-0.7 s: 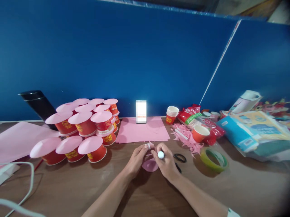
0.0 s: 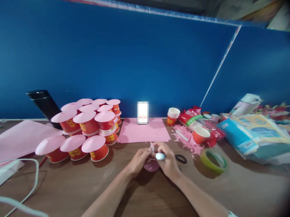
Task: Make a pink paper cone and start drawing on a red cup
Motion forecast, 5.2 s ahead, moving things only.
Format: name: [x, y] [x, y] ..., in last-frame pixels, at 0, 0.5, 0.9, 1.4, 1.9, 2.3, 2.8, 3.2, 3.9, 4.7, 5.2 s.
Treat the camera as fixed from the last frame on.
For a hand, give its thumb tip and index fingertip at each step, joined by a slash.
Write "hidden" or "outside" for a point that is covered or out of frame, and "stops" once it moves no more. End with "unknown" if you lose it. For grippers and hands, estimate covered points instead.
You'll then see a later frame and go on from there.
pink paper circle (cone): [151, 165] [152, 161] [151, 161] [151, 162] [148, 166] [145, 165] stops
white glue stick: [159, 156] [175, 140] [176, 139] [169, 138] [159, 153] [152, 159] [149, 161] [149, 163] [150, 163] [151, 162] [153, 161]
left hand: [152, 148]/[158, 155] [149, 155]/[153, 154] [146, 158]/[149, 157] [146, 161]/[148, 159] [141, 162]/[146, 160] [140, 162]/[145, 160] [142, 163]/[144, 160] stops
right hand: [154, 154]/[161, 158] [171, 139]/[174, 139] [173, 140]/[176, 138] [169, 138]/[168, 139] [156, 154]/[157, 154] [149, 163]/[151, 163] [147, 167]/[148, 166] [147, 168]/[147, 169] [146, 169]/[148, 167] [146, 168]/[148, 164] [148, 166]/[151, 166]

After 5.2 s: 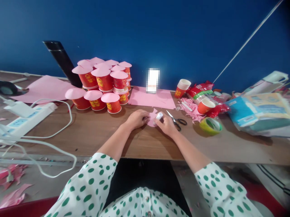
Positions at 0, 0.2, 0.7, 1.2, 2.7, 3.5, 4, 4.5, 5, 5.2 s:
right hand: [155, 119]/[157, 120] [153, 120]/[155, 122] [153, 119]/[155, 119] [150, 122]/[150, 119] [153, 121]/[153, 120] [154, 118]/[156, 118] [157, 116]/[157, 118] [157, 116]/[157, 118] [156, 118]/[156, 119] [154, 120]/[155, 121]

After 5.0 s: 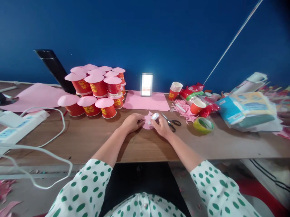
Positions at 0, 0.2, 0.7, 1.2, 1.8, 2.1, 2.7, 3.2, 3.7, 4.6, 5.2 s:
pink paper circle (cone): [148, 122] [147, 122] [148, 122] [147, 120] [148, 119] [150, 118] [153, 109] [152, 107] [151, 107] [151, 110] [151, 110]
white glue stick: [155, 117] [152, 120] [155, 118] [168, 106] [176, 105] stops
left hand: [144, 122]/[146, 121] [144, 122]/[146, 121] [144, 122]/[146, 121] [143, 122]/[144, 116] [144, 121]/[145, 117] [144, 119]/[146, 112] [152, 108]/[151, 106] [152, 110]/[152, 112] [152, 111]/[152, 113] [151, 110]/[150, 114] [151, 110]/[149, 115]
right hand: [150, 121]/[150, 122] [148, 123]/[149, 124] [151, 119]/[150, 120] [169, 109]/[169, 106] [177, 107]/[178, 105] [161, 108]/[159, 105] [160, 107]/[159, 111] [157, 109]/[157, 112] stops

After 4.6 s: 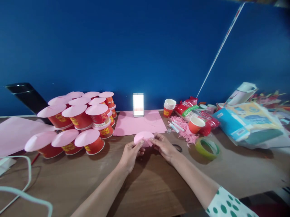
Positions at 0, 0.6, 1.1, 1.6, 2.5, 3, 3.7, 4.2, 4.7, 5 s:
pink paper circle (cone): [144, 139] [144, 139] [144, 139] [144, 138] [142, 138] [143, 138] [143, 148] [145, 147] [147, 147] [147, 151]
left hand: [144, 141]/[145, 143] [144, 140]/[143, 145] [144, 140]/[144, 145] [146, 141]/[144, 144] [144, 140]/[140, 135] [144, 141]/[137, 134] [138, 136]/[140, 140] [148, 146]/[145, 137] [150, 147]/[146, 138] [148, 145]/[146, 138]
right hand: [150, 139]/[152, 139] [150, 139]/[153, 140] [150, 139]/[151, 140] [149, 139]/[151, 139] [145, 146]/[148, 136] [145, 145]/[148, 137] [149, 144]/[148, 132] [149, 142]/[149, 132] [148, 144]/[149, 133] [148, 142]/[148, 135]

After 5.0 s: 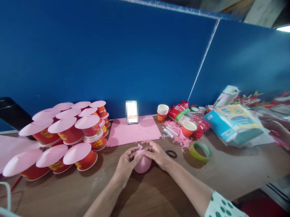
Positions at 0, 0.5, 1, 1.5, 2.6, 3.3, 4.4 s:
pink paper circle (cone): [142, 162] [143, 159] [142, 162] [141, 159] [135, 154] [128, 153] [129, 156]
black-handled scissors: [170, 154] [170, 154] [170, 154] [170, 154] [165, 159] [143, 154] [145, 160]
left hand: [143, 155]/[140, 147] [140, 153]/[140, 156] [140, 154]/[141, 157] [141, 153]/[141, 155] [135, 152]/[136, 148] [127, 148]/[130, 148] [130, 149]/[133, 152]
right hand: [143, 153]/[143, 144] [143, 152]/[144, 144] [142, 154]/[143, 145] [143, 152]/[143, 144] [172, 162]/[167, 157] [142, 159]/[140, 151] [143, 165]/[140, 160]

